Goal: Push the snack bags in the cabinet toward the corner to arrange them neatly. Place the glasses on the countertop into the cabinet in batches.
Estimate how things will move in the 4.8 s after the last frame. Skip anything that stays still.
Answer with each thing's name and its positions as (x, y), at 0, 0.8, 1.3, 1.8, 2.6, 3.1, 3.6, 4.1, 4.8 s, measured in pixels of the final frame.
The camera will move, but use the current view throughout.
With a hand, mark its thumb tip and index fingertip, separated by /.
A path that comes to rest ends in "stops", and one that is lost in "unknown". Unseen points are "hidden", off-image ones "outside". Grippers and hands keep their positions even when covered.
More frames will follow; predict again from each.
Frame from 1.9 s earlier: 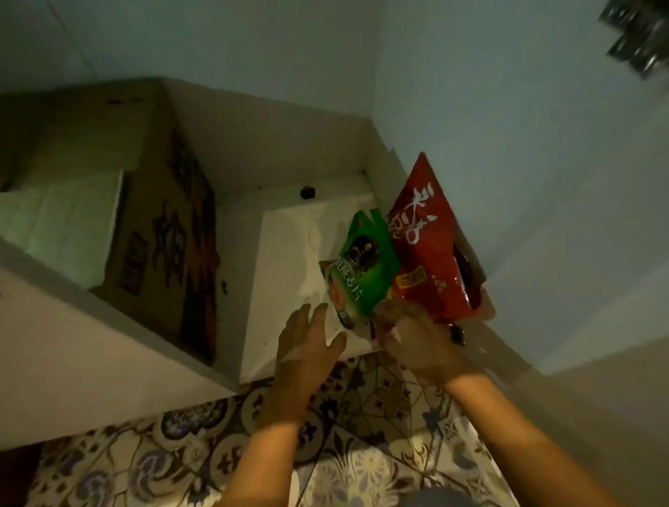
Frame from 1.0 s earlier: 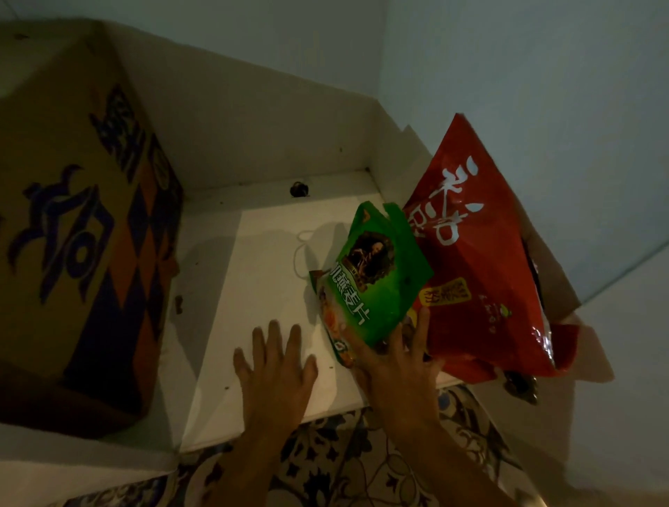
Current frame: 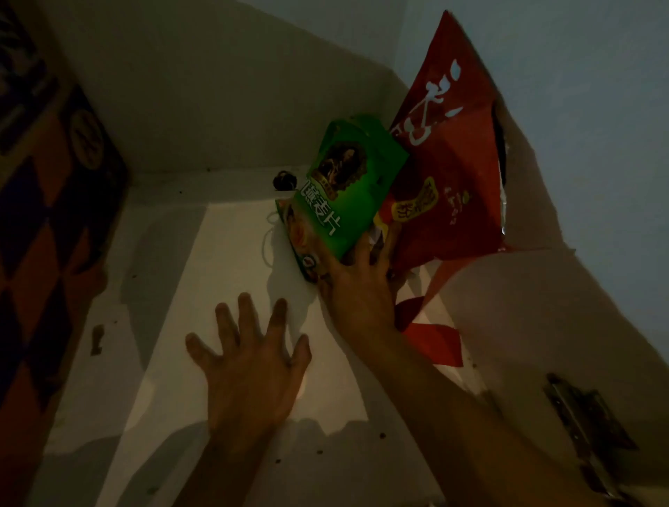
green snack bag: (340, 193) (324, 160) (330, 161) (323, 141) (316, 146) (316, 146) (316, 146) hidden hidden
large red snack bag: (447, 162) (423, 129) (432, 128) (425, 128) (421, 129) (421, 129) (421, 129) (421, 129) hidden
small clear and yellow snack packet: hidden hidden hidden (372, 230) (346, 208) (355, 214) (355, 214) hidden hidden
left hand: (306, 332)/(276, 291) (303, 332)/(283, 299) (299, 338)/(276, 308) (298, 340)/(273, 311) (301, 333)/(276, 296) (305, 393)/(279, 339) outside/(313, 437) unknown
right hand: (321, 276)/(316, 228) (314, 231)/(311, 191) (324, 215)/(328, 205) (340, 196)/(331, 207) (325, 257)/(320, 268) (361, 354)/(363, 315) outside/(549, 395) unknown

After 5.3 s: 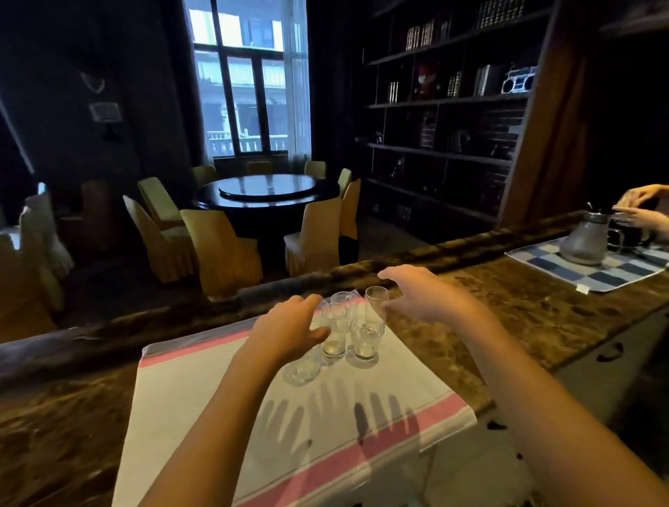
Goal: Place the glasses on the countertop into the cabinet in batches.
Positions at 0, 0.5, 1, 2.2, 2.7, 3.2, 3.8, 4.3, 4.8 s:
tall straight glass: (333, 330) (333, 330) (337, 332) (171, 329) (170, 342) stops
tall straight glass: (376, 304) (376, 304) (375, 311) (217, 312) (221, 329) stops
short flared glass tumbler: (312, 314) (312, 314) (312, 314) (312, 314) (312, 314) (312, 314) (312, 314) (317, 320) (296, 294)
short flared glass tumbler: (366, 340) (366, 340) (366, 340) (366, 340) (366, 340) (366, 340) (366, 340) (364, 337) (350, 309)
left hand: (334, 326)/(323, 294) (350, 320)/(345, 290) (349, 328)/(350, 310) (180, 325)/(180, 307) (184, 337)/(181, 319) (195, 309)/(186, 286) (317, 301)/(310, 285) (329, 324)/(325, 298) (307, 303)/(304, 276)
right hand: (379, 304)/(376, 269) (367, 301)/(361, 273) (370, 311)/(362, 293) (214, 312)/(203, 297) (215, 330)/(204, 314) (223, 301)/(221, 272) (338, 296)/(339, 270) (353, 342)/(348, 312) (340, 315)/(336, 284)

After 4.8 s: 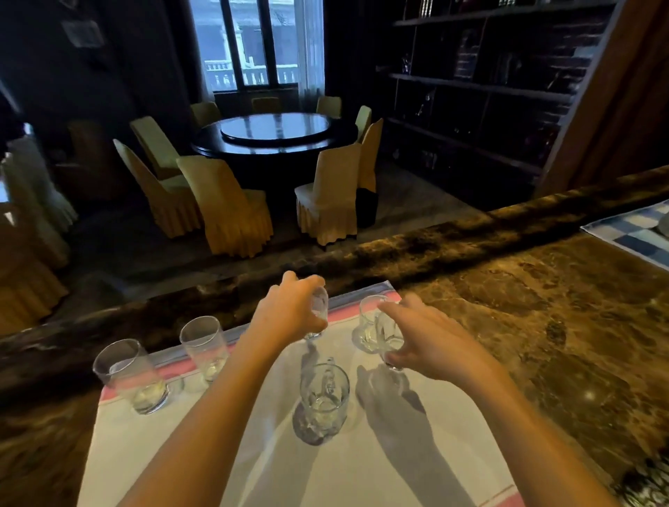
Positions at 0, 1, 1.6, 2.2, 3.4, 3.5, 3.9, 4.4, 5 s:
short flared glass tumbler: (313, 312) (141, 439) (145, 441) (140, 447) (128, 459) stops
short flared glass tumbler: (394, 339) (207, 415) (209, 416) (207, 421) (216, 425) stops
glass mug with handle: (324, 399) (324, 399) (324, 399) (324, 399) (329, 401) (328, 400) (327, 403) (330, 408) (281, 501)
glass mug with handle: (374, 322) (374, 322) (374, 322) (374, 322) (377, 329) (379, 333) (383, 349) (389, 362) (349, 430)
left hand: (329, 324)/(323, 281) (163, 443)/(157, 388) (169, 448)/(160, 391) (174, 453)/(158, 389) (356, 402)/(339, 358) (356, 399)/(337, 357) (349, 418)/(332, 363) (356, 415)/(331, 369) outside/(285, 440)
right hand: (380, 353)/(373, 300) (194, 434)/(182, 384) (197, 444)/(184, 388) (188, 454)/(183, 387) (372, 335)/(360, 307) (378, 342)/(358, 314) (380, 361)/(361, 329) (383, 383)/(368, 342) (333, 460)/(319, 400)

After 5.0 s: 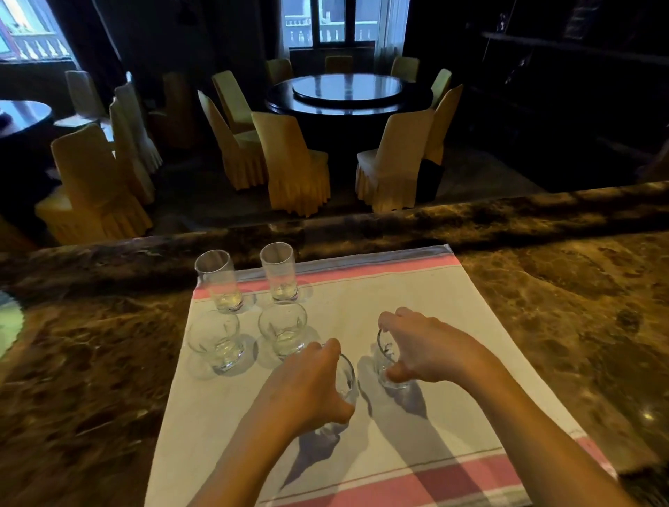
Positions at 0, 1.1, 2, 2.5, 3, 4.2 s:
tall straight glass: (219, 280) (219, 280) (219, 280) (219, 280) (222, 286) (193, 364)
tall straight glass: (279, 272) (279, 272) (279, 272) (279, 272) (279, 278) (286, 354)
glass mug with handle: (333, 395) (224, 414) (220, 410) stops
glass mug with handle: (397, 356) (290, 400) (298, 395) stops
left hand: (356, 406)/(342, 349) (241, 426)/(234, 363) (224, 349)/(214, 294) (234, 276)/(224, 238) (231, 284)/(235, 257) (205, 367)/(213, 313)
right hand: (382, 373)/(375, 325) (277, 421)/(275, 370) (259, 334)/(259, 280) (263, 273)/(257, 233) (269, 279)/(264, 256) (275, 366)/(254, 310)

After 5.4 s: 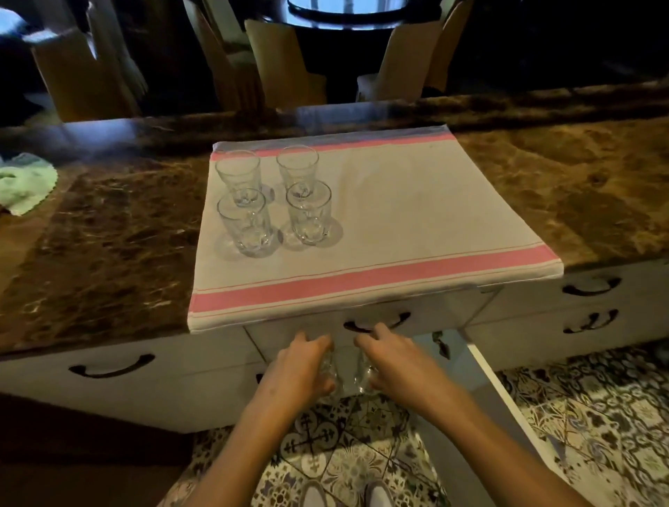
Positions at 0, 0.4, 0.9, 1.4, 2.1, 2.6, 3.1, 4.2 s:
tall straight glass: (326, 374) (334, 388) (330, 370) (322, 346) (321, 334) (321, 329) (321, 326) (322, 341)
tall straight glass: (367, 371) (363, 386) (346, 367) (343, 341) (335, 331) (334, 327) (333, 325) (337, 341)
left hand: (334, 379)/(333, 342) (340, 393)/(333, 376) (332, 372)/(331, 360) (326, 347)/(323, 334) (323, 336)/(322, 324) (323, 329)/(321, 314) (323, 327)/(321, 310) (327, 355)/(326, 341)
right hand: (374, 370)/(360, 338) (367, 387)/(360, 367) (352, 371)/(347, 362) (342, 343)/(340, 329) (338, 334)/(334, 319) (334, 329)/(330, 313) (333, 326)/(330, 310) (343, 358)/(342, 341)

